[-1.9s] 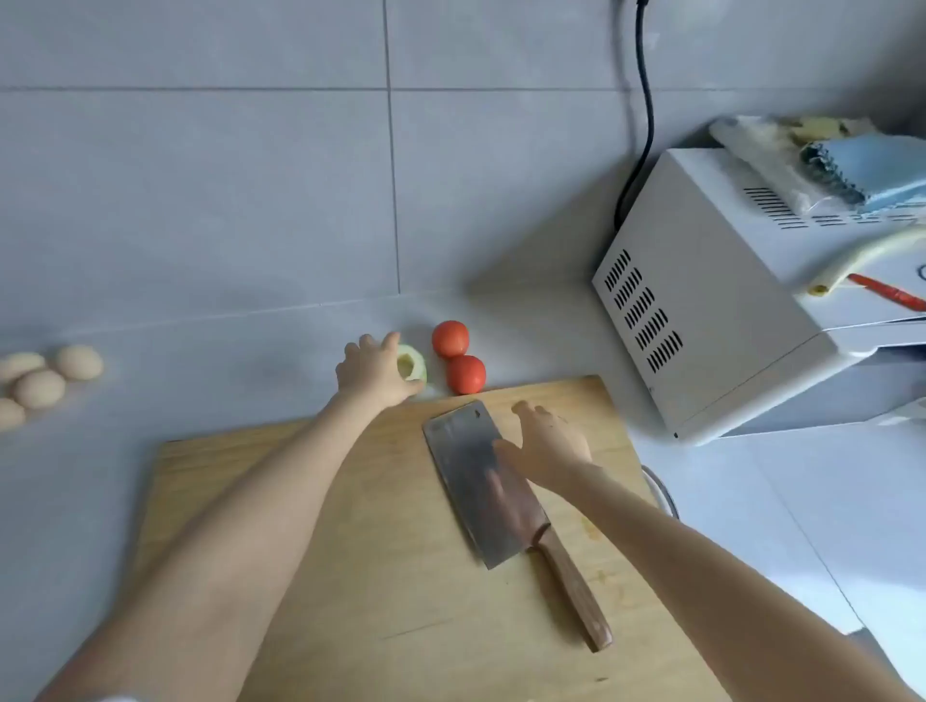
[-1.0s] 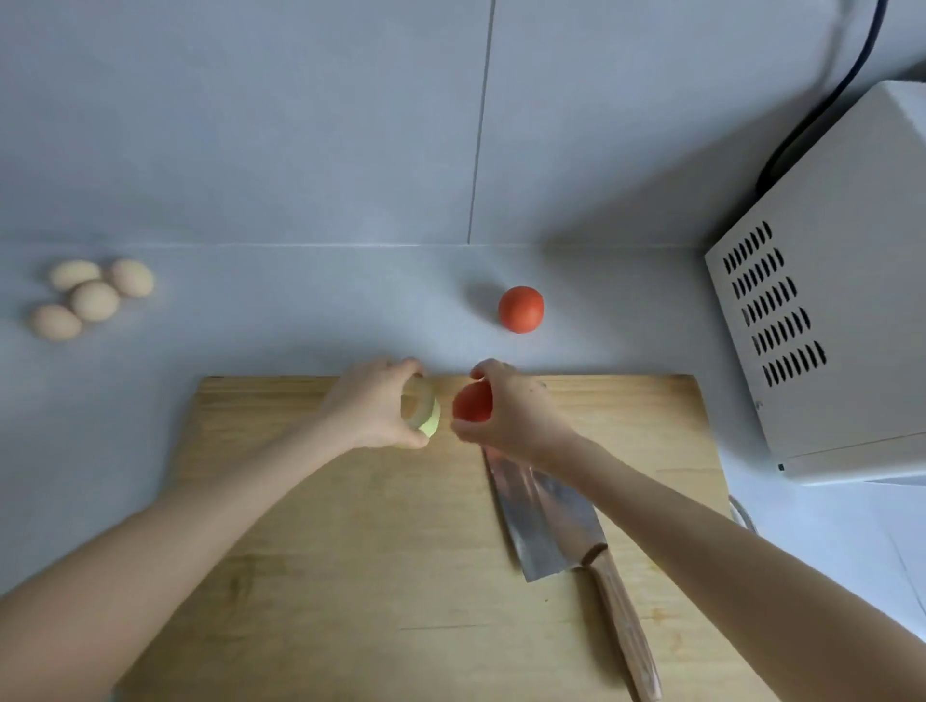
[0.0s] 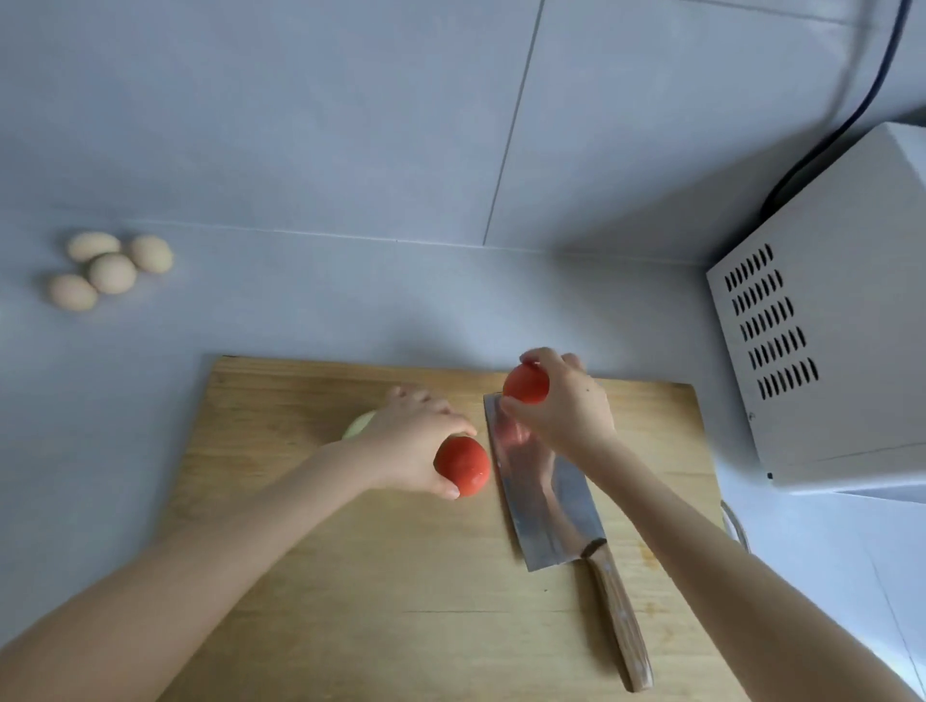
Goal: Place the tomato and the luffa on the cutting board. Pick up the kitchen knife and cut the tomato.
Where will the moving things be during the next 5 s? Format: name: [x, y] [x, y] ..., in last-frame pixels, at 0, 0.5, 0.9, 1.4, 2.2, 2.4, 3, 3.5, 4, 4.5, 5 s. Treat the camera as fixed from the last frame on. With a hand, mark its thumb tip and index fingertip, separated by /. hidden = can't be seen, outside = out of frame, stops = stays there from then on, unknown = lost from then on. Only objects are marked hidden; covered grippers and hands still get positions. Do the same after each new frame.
red tomato: [527, 385] [493, 532] [501, 538] [538, 522] [595, 536] stops
cleaver with wooden handle: [550, 499] [550, 499] [550, 503] [664, 595] [736, 600] [770, 630] [680, 519] [727, 589] [658, 523] [726, 607] [641, 519]
left hand: [462, 488]/[478, 426] [455, 489]/[476, 417] [521, 574]/[515, 504] [564, 574]/[550, 512] [627, 534]/[597, 510] [627, 535]/[598, 512] [620, 530]/[589, 508] [624, 534]/[594, 517] [619, 539]/[596, 515] [616, 542]/[583, 522] [613, 531]/[593, 522]
right hand: [504, 400]/[519, 361] [474, 576]/[484, 503] [576, 570]/[604, 539] [686, 668]/[682, 635] [764, 652]/[775, 692] [794, 664]/outside [693, 575]/[699, 603] [754, 648]/[773, 697] [669, 579]/[670, 602] [749, 667]/outside [651, 581]/[654, 599]

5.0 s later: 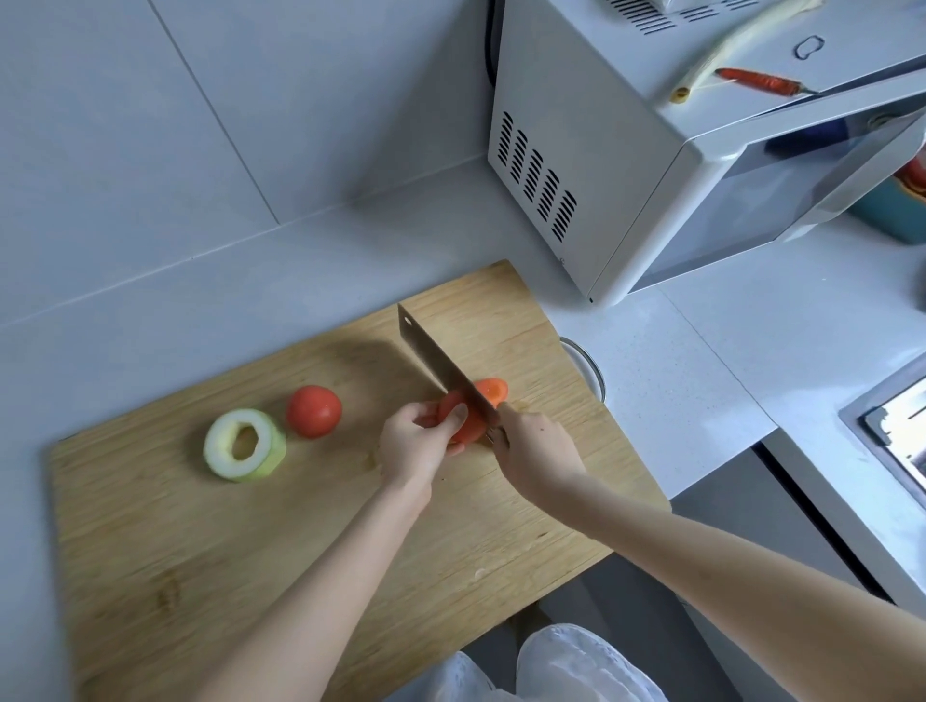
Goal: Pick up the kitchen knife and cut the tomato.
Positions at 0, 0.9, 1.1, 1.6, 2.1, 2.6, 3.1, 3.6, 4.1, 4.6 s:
cleaver with wooden handle: [456, 379] [486, 408] [452, 387] [486, 397] [464, 398] [455, 387] [472, 400] [472, 404] [442, 386] [494, 376]
right hand: [502, 424]/[507, 435] [548, 445]/[550, 465] [505, 433]/[505, 441] [549, 438]/[563, 465] [524, 439]/[524, 455] [511, 434]/[516, 446] [536, 443]/[546, 467] [536, 446]/[549, 467] [497, 438]/[499, 454] [557, 435]/[559, 450]

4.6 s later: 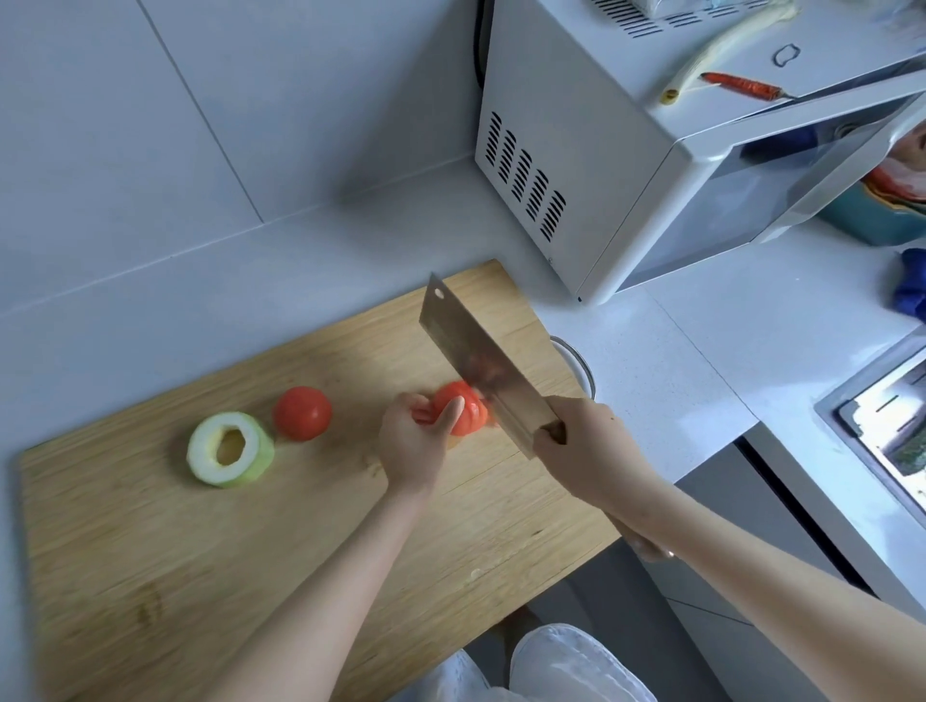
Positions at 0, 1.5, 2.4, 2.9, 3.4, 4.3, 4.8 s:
red tomato: [460, 408] [487, 403] [489, 410] [488, 419] [482, 419] [470, 414] [476, 413]
cleaver with wooden handle: [491, 372] [512, 354] [512, 383] [479, 354] [516, 398] [499, 394] [478, 395]
left hand: [463, 393]/[438, 410] [494, 398]/[470, 380] [500, 400]/[479, 390] [488, 400]/[475, 396] [462, 396]/[462, 391] [452, 406]/[442, 392] [456, 408]/[450, 396]
right hand: [554, 430]/[557, 445] [566, 413]/[567, 431] [572, 433]/[572, 454] [520, 410]/[517, 423] [578, 451]/[584, 472] [562, 450]/[564, 474] [547, 443]/[538, 456]

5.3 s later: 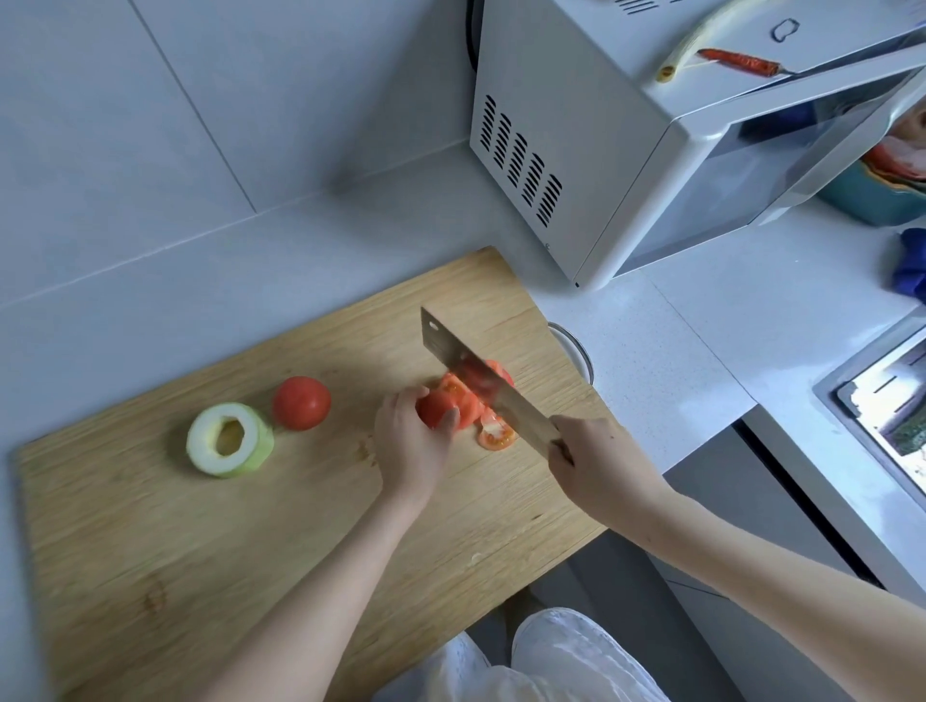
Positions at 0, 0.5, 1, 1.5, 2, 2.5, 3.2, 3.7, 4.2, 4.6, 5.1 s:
cleaver with wooden handle: [491, 386] [451, 384] [481, 405] [453, 372] [476, 410] [464, 386] [451, 380] [434, 409] [459, 425] [424, 391] [447, 423]
left hand: [456, 405]/[429, 394] [457, 411]/[443, 397] [465, 418]/[446, 416] [452, 423]/[437, 411] [454, 428]/[445, 421] [447, 436]/[446, 425] [440, 445]/[448, 437] [439, 450]/[446, 444] [431, 454]/[439, 446] stops
right hand: [559, 440]/[565, 462] [517, 424]/[517, 434] [559, 436]/[560, 453] [515, 421]/[525, 437] [566, 441]/[558, 455] [533, 436]/[542, 456] [521, 432]/[532, 453] [521, 438]/[509, 446] [536, 457]/[533, 474] [498, 439]/[499, 457] [523, 456]/[524, 473]

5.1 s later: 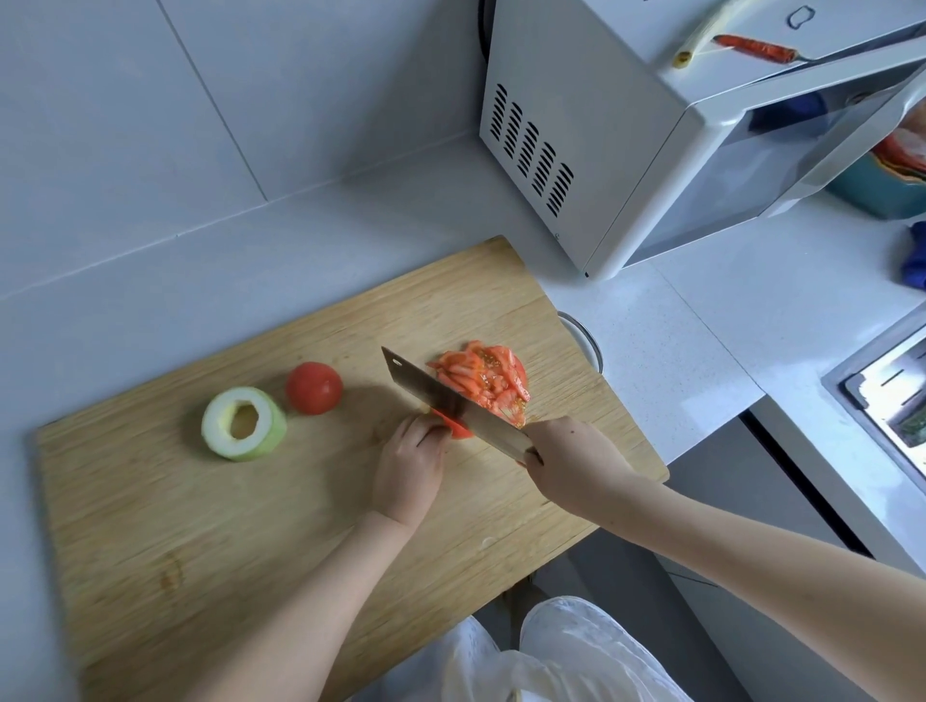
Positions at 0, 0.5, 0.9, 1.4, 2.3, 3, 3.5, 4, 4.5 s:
red tomato: [314, 388] [314, 388] [314, 388] [314, 388] [363, 404] [413, 430] [385, 447] stops
red tomato: [480, 386] [467, 400] [485, 374] [496, 360] [484, 382] stops
cleaver with wooden handle: [459, 408] [468, 336] [468, 398] [474, 441] [447, 376] [435, 398] [377, 398] [399, 418] [370, 400]
left hand: [445, 434]/[450, 439] [436, 424]/[447, 420] [324, 354]/[325, 357] [504, 380]/[487, 384] [394, 404]/[371, 385] [419, 425]/[400, 417] [393, 440]/[373, 437] stops
right hand: [534, 440]/[535, 457] [509, 406]/[517, 423] [567, 433]/[549, 417] [577, 406]/[565, 410] [497, 419]/[493, 421] [517, 434]/[509, 439] [449, 438]/[442, 445] [477, 454]/[477, 470] [446, 446]/[447, 464]

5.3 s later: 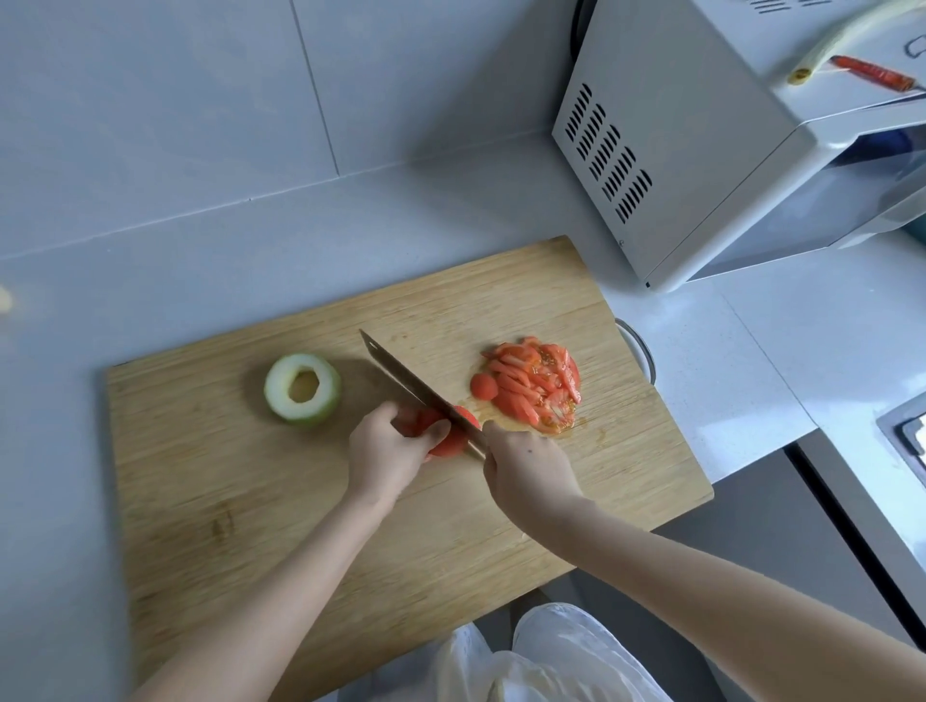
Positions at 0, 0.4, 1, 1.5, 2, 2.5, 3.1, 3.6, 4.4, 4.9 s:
cleaver with wooden handle: [428, 395] [443, 399] [477, 419] [425, 386] [453, 412] [408, 384] [439, 400] [469, 427] [445, 400] [484, 447]
right hand: [506, 448]/[495, 452] [507, 469]/[462, 436] [546, 477]/[546, 502] [490, 455]/[486, 465] [528, 471]/[519, 490] [473, 445]/[464, 443] [512, 462]/[489, 462] [545, 490]/[526, 497] [511, 467]/[499, 475] [555, 513]/[530, 521]

